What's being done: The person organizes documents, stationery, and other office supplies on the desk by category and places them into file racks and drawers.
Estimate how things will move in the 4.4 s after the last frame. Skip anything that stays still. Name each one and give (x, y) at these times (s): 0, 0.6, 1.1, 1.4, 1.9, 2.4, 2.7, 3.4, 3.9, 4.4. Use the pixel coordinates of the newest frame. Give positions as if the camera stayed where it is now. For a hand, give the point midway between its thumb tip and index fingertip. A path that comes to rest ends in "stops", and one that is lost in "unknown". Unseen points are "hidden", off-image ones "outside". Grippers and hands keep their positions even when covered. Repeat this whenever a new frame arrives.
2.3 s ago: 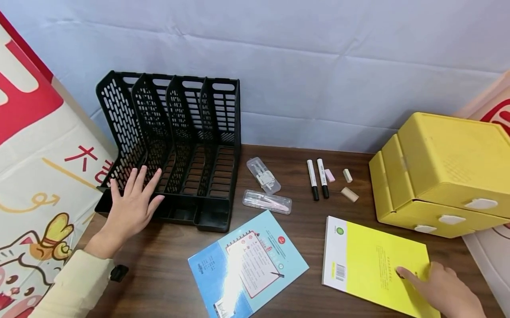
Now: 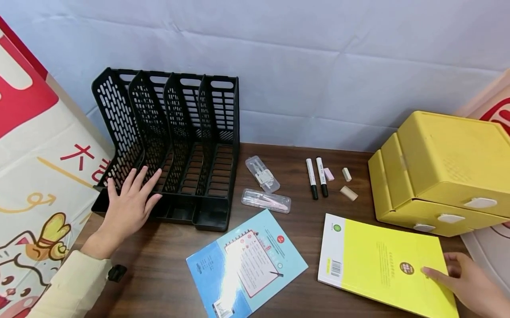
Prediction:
yellow book: hidden (390, 261) (390, 244) (388, 237) (383, 236) (380, 234) (377, 234) (375, 230) (373, 221) (364, 202)

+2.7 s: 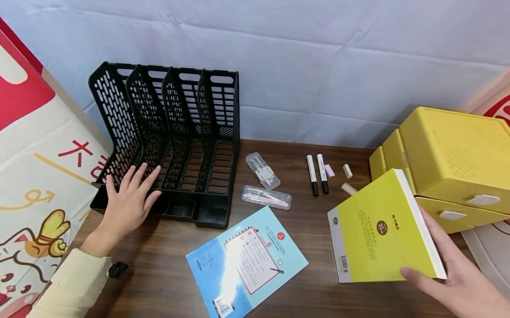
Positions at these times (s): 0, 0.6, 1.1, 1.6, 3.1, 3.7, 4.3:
yellow book: (379, 231) (376, 228) (374, 219) (365, 200) (288, 138) (253, 129) (233, 123)
right hand: (414, 241) (413, 227) (412, 210) (406, 188) (326, 115) (283, 103) (254, 103)

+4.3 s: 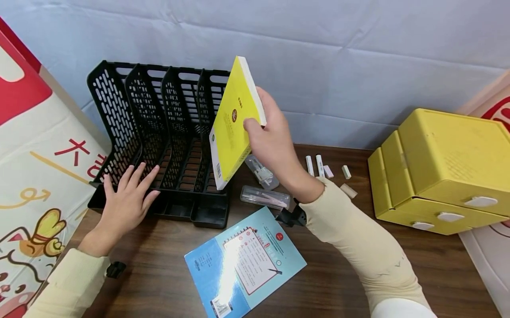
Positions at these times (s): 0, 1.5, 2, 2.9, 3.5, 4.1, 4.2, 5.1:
yellow book: (233, 122) (223, 133) (224, 145) (226, 144) (225, 141) (223, 138) stops
right hand: (255, 102) (235, 127) (234, 135) (226, 149) (225, 147) (225, 139) (225, 138) (231, 131)

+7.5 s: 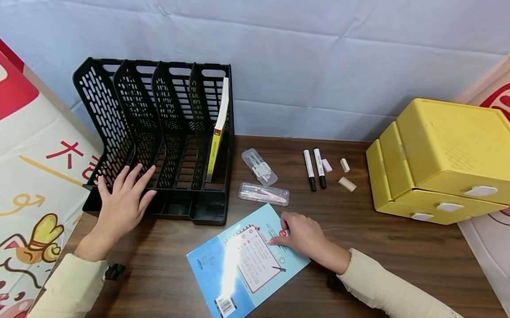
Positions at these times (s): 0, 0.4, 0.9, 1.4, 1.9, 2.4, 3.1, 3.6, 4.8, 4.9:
light blue workbook: (248, 261) (262, 260) (289, 255) (313, 245) (314, 243) (315, 243) (318, 243) (319, 236) (345, 209) (344, 211)
right hand: (283, 237) (296, 235) (320, 229) (344, 221) (346, 219) (347, 220) (350, 213) (355, 206) (379, 197) (377, 199)

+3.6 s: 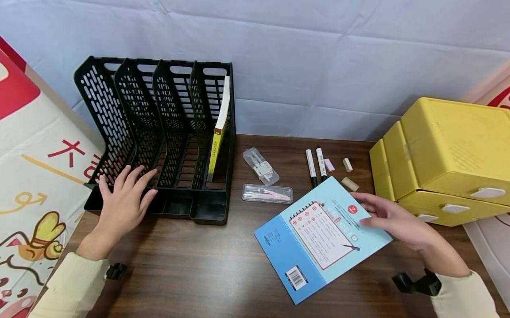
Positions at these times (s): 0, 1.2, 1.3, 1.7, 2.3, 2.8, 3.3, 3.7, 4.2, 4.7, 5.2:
light blue workbook: (320, 237) (348, 210) (346, 212) (347, 211) (350, 210) (353, 206) (361, 171) (360, 135) (334, 93) (295, 67) (261, 71)
right hand: (358, 207) (382, 198) (380, 200) (383, 206) (393, 212) (401, 200) (424, 163) (428, 129) (406, 90) (360, 59) (309, 59)

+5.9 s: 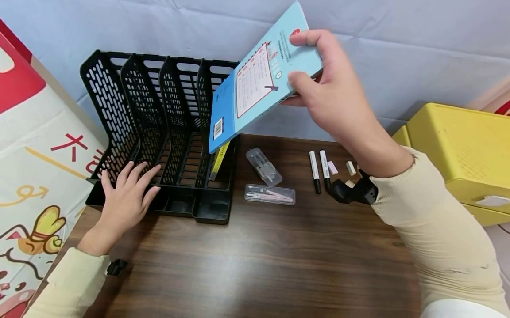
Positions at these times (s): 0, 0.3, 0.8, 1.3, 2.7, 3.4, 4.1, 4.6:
light blue workbook: (260, 79) (250, 84) (238, 96) (230, 107) (222, 129) stops
right hand: (298, 58) (282, 68) (255, 84) (234, 105) (225, 143) (225, 140) (228, 133) (226, 131)

